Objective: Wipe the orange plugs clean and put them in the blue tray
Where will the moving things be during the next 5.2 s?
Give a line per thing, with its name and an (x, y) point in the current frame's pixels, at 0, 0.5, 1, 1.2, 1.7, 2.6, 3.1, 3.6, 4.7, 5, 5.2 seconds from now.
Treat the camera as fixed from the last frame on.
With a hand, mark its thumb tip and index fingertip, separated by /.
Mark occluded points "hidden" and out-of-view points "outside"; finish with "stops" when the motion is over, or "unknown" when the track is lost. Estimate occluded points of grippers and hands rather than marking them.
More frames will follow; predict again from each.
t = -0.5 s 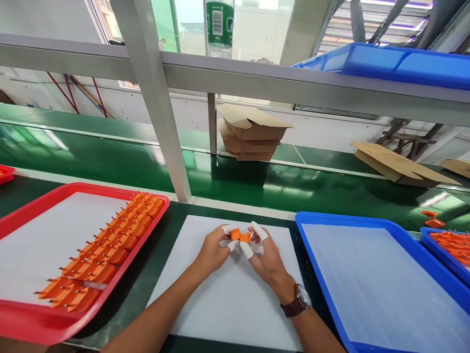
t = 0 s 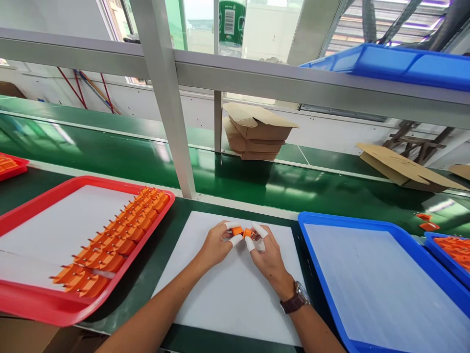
orange plug: (242, 232) (241, 233) (240, 240) (240, 242) (239, 242) (239, 243) (237, 241) (242, 247) (245, 245) (245, 246) (242, 239)
white wiping cloth: (259, 244) (259, 244) (259, 244) (259, 244) (259, 244) (258, 243) (257, 242) (246, 238) (249, 235) (255, 231) (257, 229)
left hand: (240, 236)/(242, 225) (240, 240)/(244, 226) (245, 251)/(246, 239) (246, 252)/(247, 238) (247, 252)/(244, 241) (247, 254)/(245, 242) (240, 250)/(244, 236) (241, 247)/(248, 234) (244, 251)/(248, 238) (244, 253)/(247, 233) (242, 247)/(244, 225)
right hand: (251, 240)/(252, 223) (250, 240)/(246, 229) (251, 243)/(244, 234) (249, 247)/(241, 238) (247, 247)/(241, 239) (248, 247)/(241, 244) (260, 240)/(255, 240) (256, 246)/(245, 239) (250, 240)/(247, 236) (256, 235)/(255, 232) (258, 234)/(261, 230)

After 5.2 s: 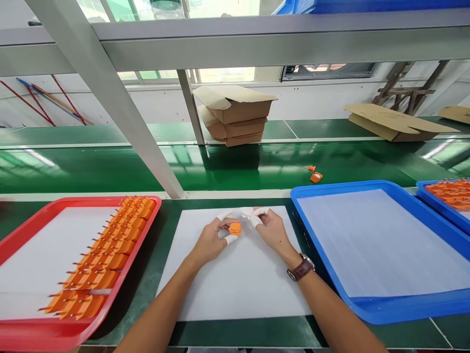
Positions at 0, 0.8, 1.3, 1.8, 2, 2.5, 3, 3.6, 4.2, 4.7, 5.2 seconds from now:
orange plug: (235, 228) (235, 228) (237, 230) (235, 227) (227, 218) (225, 220) (225, 221) (225, 220) (224, 222) stops
orange plug: (315, 176) (315, 176) (315, 176) (315, 176) (315, 176) (315, 176) (250, 178) (282, 178) (314, 206) stops
white wiping cloth: (248, 216) (242, 222) (245, 223) (244, 223) (239, 229) (247, 230) (241, 235) (241, 235) (241, 235) (240, 233) (238, 222)
left hand: (236, 236)/(235, 215) (236, 235)/(234, 213) (237, 237)/(237, 216) (237, 233)/(232, 212) (229, 226)/(223, 209) (226, 227)/(224, 219) (218, 234)/(223, 230) (219, 233)/(221, 229) (223, 230)/(221, 230) (223, 231)/(225, 216) (229, 230)/(227, 224)
right hand: (251, 220)/(253, 215) (242, 230)/(240, 220) (244, 226)/(241, 219) (244, 226)/(242, 221) (244, 234)/(237, 230) (259, 220)/(255, 213) (254, 185)/(259, 171) (275, 184)/(280, 170) (310, 209)/(310, 194) (241, 235)/(232, 234) (237, 224)/(229, 219)

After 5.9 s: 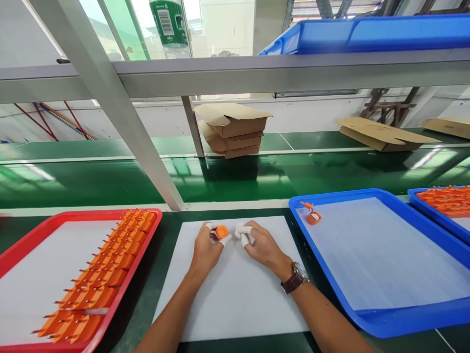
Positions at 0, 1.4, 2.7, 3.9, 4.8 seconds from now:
orange plug: (221, 232) (230, 242) (225, 236) (229, 238) (229, 234)
left hand: (226, 236)/(222, 228) (230, 245)/(233, 237) (228, 240)/(228, 231) (231, 243)/(231, 234) (235, 240)/(229, 226)

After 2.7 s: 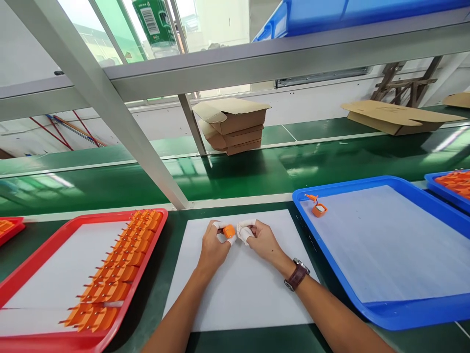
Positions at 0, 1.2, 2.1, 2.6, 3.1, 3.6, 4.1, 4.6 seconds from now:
orange plug: (228, 231) (232, 234) (232, 229) (231, 230) (236, 234) (234, 233) (230, 232) (219, 226)
white wiping cloth: (244, 231) (244, 233) (245, 232) (248, 225) (248, 223) (250, 223) (247, 228) (252, 229)
left hand: (231, 236)/(230, 227) (234, 238)/(233, 229) (237, 235)/(232, 222) (237, 236)/(230, 226) (239, 240)/(237, 228) (235, 243)/(238, 224) (238, 243)/(233, 218) (225, 232)/(221, 210)
right hand: (242, 236)/(237, 227) (244, 235)/(237, 227) (245, 234)/(237, 227) (250, 228)/(241, 223) (251, 228)/(241, 223) (256, 229)/(244, 225) (256, 232)/(250, 233) (255, 232)/(254, 232)

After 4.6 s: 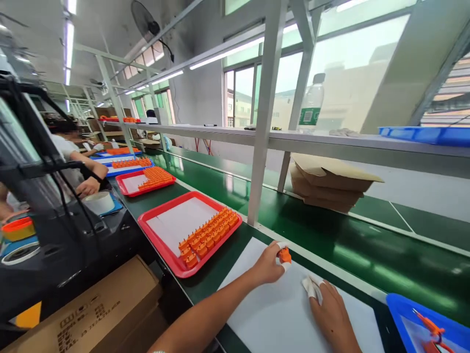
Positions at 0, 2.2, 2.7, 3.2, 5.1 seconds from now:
orange plug: (284, 256) (218, 206) (217, 206) (217, 207) hidden
left hand: (288, 266)/(292, 244) (197, 226)/(199, 219) unknown

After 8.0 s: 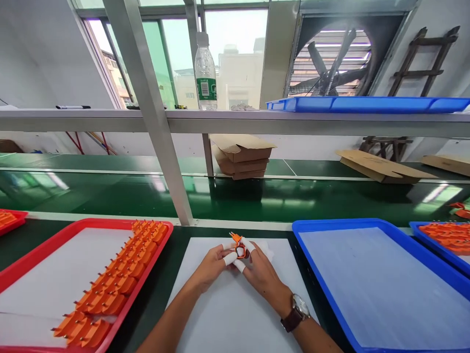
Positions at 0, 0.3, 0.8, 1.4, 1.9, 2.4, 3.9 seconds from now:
orange plug: (239, 248) (237, 250) (235, 252) (235, 252) (234, 252) (233, 254) (237, 257)
left hand: (240, 253)/(245, 249) (242, 253)/(246, 250) (242, 255)/(240, 253) (239, 252)/(240, 251) (243, 255)/(241, 252) (243, 255)/(241, 253) (239, 267)/(242, 251)
right hand: (240, 260)/(239, 240) (241, 263)/(240, 242) (243, 266)/(238, 248) (243, 264)/(239, 246) (243, 265)/(240, 244) (243, 266)/(238, 246) (245, 260)/(240, 249)

